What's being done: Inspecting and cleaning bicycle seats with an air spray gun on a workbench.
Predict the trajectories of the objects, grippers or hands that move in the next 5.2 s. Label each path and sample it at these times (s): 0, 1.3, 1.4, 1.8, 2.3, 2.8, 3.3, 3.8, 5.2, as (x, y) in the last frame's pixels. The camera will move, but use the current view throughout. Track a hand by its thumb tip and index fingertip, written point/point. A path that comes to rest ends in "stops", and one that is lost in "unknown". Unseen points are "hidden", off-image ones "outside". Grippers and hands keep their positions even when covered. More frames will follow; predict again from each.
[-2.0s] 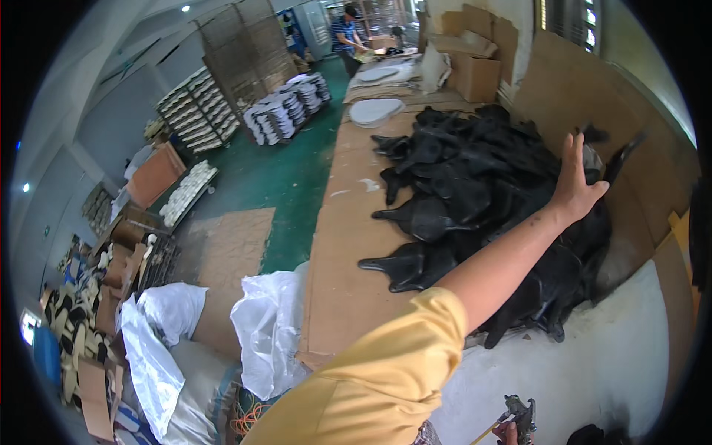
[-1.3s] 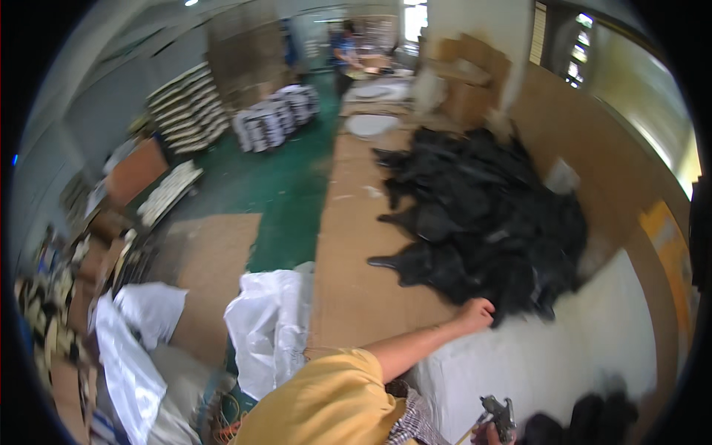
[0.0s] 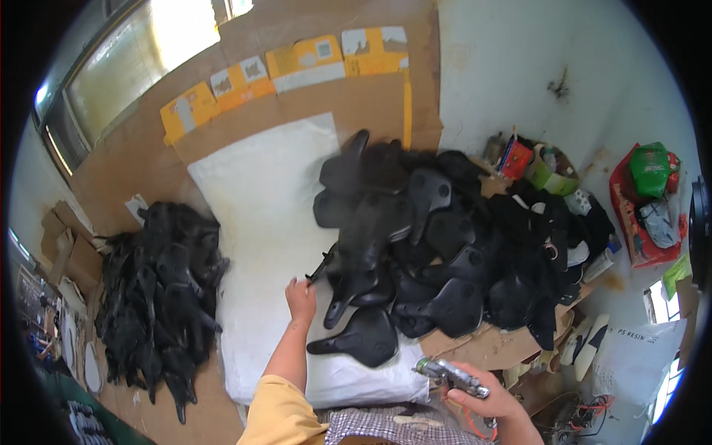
metal air spray gun: (451, 376) (440, 367) (439, 367) (413, 367) (395, 391) (396, 398) (433, 395) (424, 391) (367, 409)
black bicycle seat shell: (354, 278) (357, 282) (362, 284) (372, 287) (286, 274) (243, 273) hidden hidden hidden
black bicycle seat shell: (363, 337) (363, 337) (363, 337) (363, 337) (363, 337) (363, 337) (370, 339) (369, 336) (241, 284)
left hand: (311, 287)/(308, 282) (339, 279)/(334, 264) (342, 285)/(342, 275) (352, 288)/(347, 266) (264, 275)/(264, 272) (226, 289)/(224, 286) (380, 336)/(362, 311) (374, 338)/(359, 308) (237, 279)/(235, 272)
right hand: (450, 396)/(447, 368) (432, 387)/(437, 358) (431, 387)/(436, 357) (402, 389)/(409, 356) (388, 411)/(394, 379) (392, 419)/(395, 388) (422, 416)/(430, 386) (415, 412)/(422, 381) (364, 430)/(364, 399)

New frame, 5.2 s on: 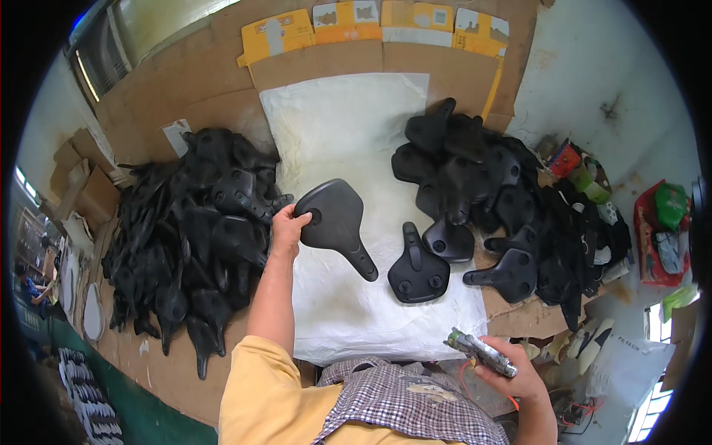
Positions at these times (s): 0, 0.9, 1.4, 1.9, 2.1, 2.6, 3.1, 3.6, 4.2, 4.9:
metal air spray gun: (481, 352) (480, 349) (474, 356) (480, 345) (484, 308) (446, 287) stops
black bicycle seat shell: (417, 270) (416, 267) (365, 238) (333, 241) (247, 194) hidden hidden hidden hidden hidden
black bicycle seat shell: hidden hidden hidden hidden hidden (531, 147) (515, 159) (486, 152) hidden hidden
left hand: (310, 216)/(308, 209) (439, 267)/(434, 257) (338, 238)/(333, 227) (310, 248)/(304, 234) (238, 227)/(240, 231) (334, 185)/(323, 184) (403, 124)/(389, 127) (388, 161)/(378, 169) (326, 224)/(309, 227) (320, 195)/(321, 165)
right hand: (476, 374)/(479, 342) (470, 366)/(485, 336) (467, 375)/(472, 348) (475, 364)/(478, 338) (474, 320)/(484, 297) (522, 206)/(528, 200) (528, 153)/(537, 157) (486, 171)/(491, 167) (491, 169)/(490, 163) (463, 167)/(466, 158)

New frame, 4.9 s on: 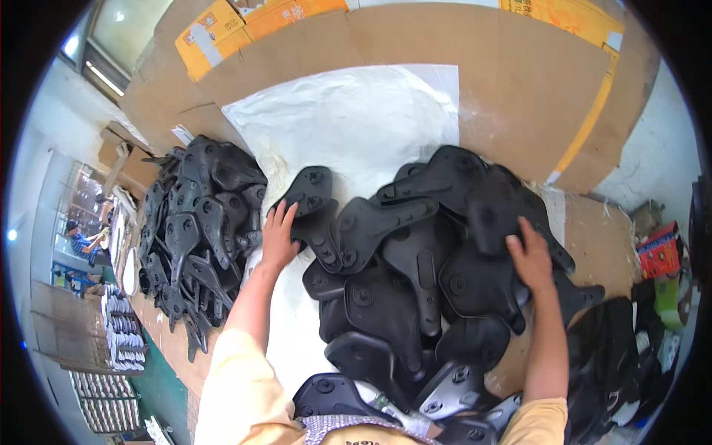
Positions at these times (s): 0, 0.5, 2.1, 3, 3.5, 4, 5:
metal air spray gun: (395, 414) (395, 414) (398, 392) outside outside outside outside
black bicycle seat shell: (305, 194) (243, 227) hidden hidden hidden hidden hidden
black bicycle seat shell: (334, 399) (335, 398) (233, 287) (293, 329) (295, 333) (269, 317) (281, 281)
black bicycle seat shell: (316, 393) (302, 400) (238, 325) (222, 360) stops
left hand: (295, 240)/(295, 205) (242, 249)/(246, 235) (216, 310)/(214, 300) (259, 336)/(262, 325) (260, 336)/(263, 324) (229, 323)/(230, 310) (254, 300)/(259, 290)
right hand: (511, 241)/(524, 222) (363, 431)/(367, 413) (386, 418)/(392, 406) outside outside outside outside/(259, 442)

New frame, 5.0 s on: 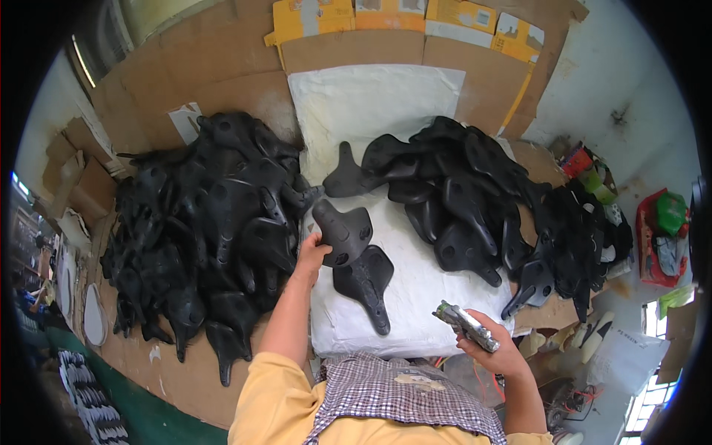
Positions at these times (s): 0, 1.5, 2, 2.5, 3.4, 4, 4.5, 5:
metal air spray gun: (466, 326) (433, 224) (445, 234) (454, 231) (455, 197) (452, 229) (452, 241) (474, 248)
black bicycle seat shell: (346, 176) (338, 184) (198, 100) hidden hidden hidden hidden hidden
black bicycle seat shell: hidden (380, 148) (380, 148) (349, 160) (343, 172) (209, 97) hidden hidden
black bicycle seat shell: hidden (383, 154) (383, 154) (383, 154) (383, 154) (383, 154) (358, 168) (331, 157)
left hand: (331, 249)/(332, 239) (325, 203)/(325, 206) (274, 132)/(274, 132) (344, 176)/(349, 159) (324, 175)/(328, 173) (353, 154)/(350, 145) (343, 178)/(343, 168) (313, 162)/(311, 157)
right hand: (462, 347)/(463, 316) (425, 239)/(429, 216) (436, 246)/(441, 229) (448, 243)/(451, 225) (444, 218)/(451, 186) (445, 240)/(448, 223) (447, 257)/(448, 234) (463, 274)/(470, 237)

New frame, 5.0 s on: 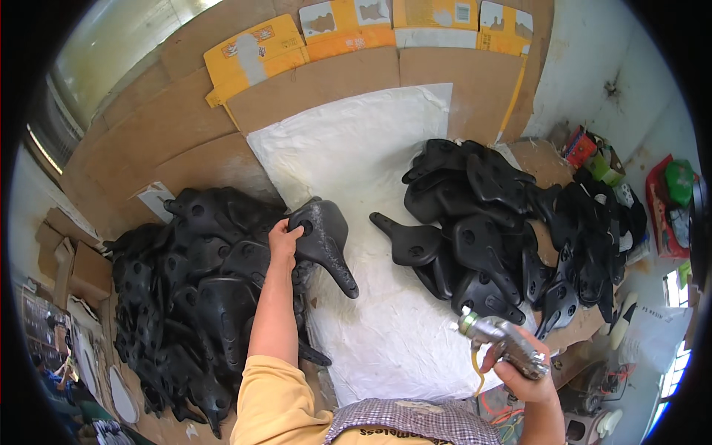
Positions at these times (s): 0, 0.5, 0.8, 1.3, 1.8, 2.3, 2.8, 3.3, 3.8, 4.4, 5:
metal air spray gun: (503, 339) (457, 324) (446, 325) (461, 325) (516, 363) (537, 385) (604, 339) (609, 310) (598, 326) (588, 332) (587, 311)
black bicycle seat shell: (265, 219) (265, 219) (278, 231) (135, 214) hidden hidden hidden hidden hidden hidden hidden
black bicycle seat shell: (320, 236) (172, 130) hidden hidden hidden hidden hidden hidden hidden hidden hidden
black bicycle seat shell: (414, 243) (414, 243) (414, 243) (414, 243) (401, 247) (375, 292) hidden hidden hidden hidden hidden
black bicycle seat shell: (478, 245) (478, 245) (478, 245) (478, 245) (478, 245) (478, 245) (473, 246) (442, 283) (118, 366) hidden hidden
black bicycle seat shell: (482, 296) (482, 296) (482, 296) (482, 296) (482, 296) (482, 296) (482, 296) (482, 296) (482, 296) (410, 304) (210, 321)
left hand: (303, 228)/(299, 221) (291, 228)/(300, 229) (279, 245)/(288, 244) (227, 196)/(234, 195) (375, 258)/(376, 259) (342, 302)/(342, 299) (448, 248)/(442, 246) (400, 291)/(396, 289) (416, 309)/(411, 305) (379, 314)/(370, 309) (332, 322)/(335, 317)
right hand: (491, 370)/(498, 326) (453, 343)/(452, 315) (443, 344)/(441, 317) (455, 343)/(455, 316) (509, 385)/(515, 354) (532, 405)/(537, 374) (604, 357)/(602, 331) (610, 332)/(605, 303) (600, 342)/(595, 316) (590, 348)/(583, 328) (589, 328)/(582, 305)

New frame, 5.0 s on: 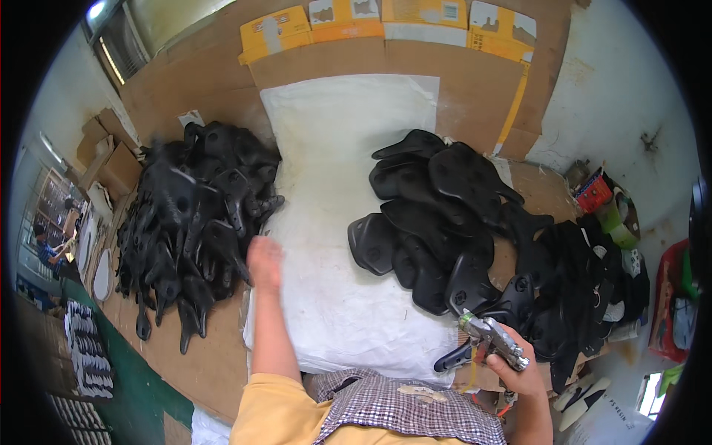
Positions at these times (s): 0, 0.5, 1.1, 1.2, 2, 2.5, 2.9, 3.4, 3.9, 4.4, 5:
metal air spray gun: (492, 337) (478, 347) (457, 351) (456, 349) (442, 351) (459, 331) (480, 337) (478, 350) (450, 350) (471, 357) (451, 334)
black bicycle seat shell: hidden (340, 243) (319, 260) (317, 259) hidden hidden hidden hidden hidden hidden hidden
black bicycle seat shell: (372, 243) (326, 232) (327, 262) (327, 262) (314, 257) (305, 245) (178, 176) hidden hidden hidden hidden
black bicycle seat shell: hidden (426, 285) (426, 285) (426, 285) (426, 285) (426, 285) (426, 285) (402, 284) (338, 279) (339, 281) (245, 313)
black bicycle seat shell: hidden (401, 300) (401, 300) (401, 300) (401, 300) (401, 300) (401, 300) (367, 296) (299, 287) stops
left hand: (261, 241)/(266, 240) (317, 246)/(312, 235) (296, 265)/(293, 258) (297, 264)/(294, 258) (297, 265)/(294, 264) (284, 245)/(283, 239) (223, 229)/(232, 225) (360, 264)/(350, 254) (328, 301)/(326, 308) (325, 289)/(326, 285) (242, 331)/(241, 319)
right hand: (485, 359)/(488, 328) (473, 367)/(476, 335) (455, 375)/(451, 343) (455, 372)/(449, 340) (440, 373)/(438, 338) (450, 362)/(450, 322) (471, 362)/(474, 326) (472, 371)/(477, 339) (446, 372)/(446, 339) (468, 378)/(467, 346) (445, 357)/(442, 324)

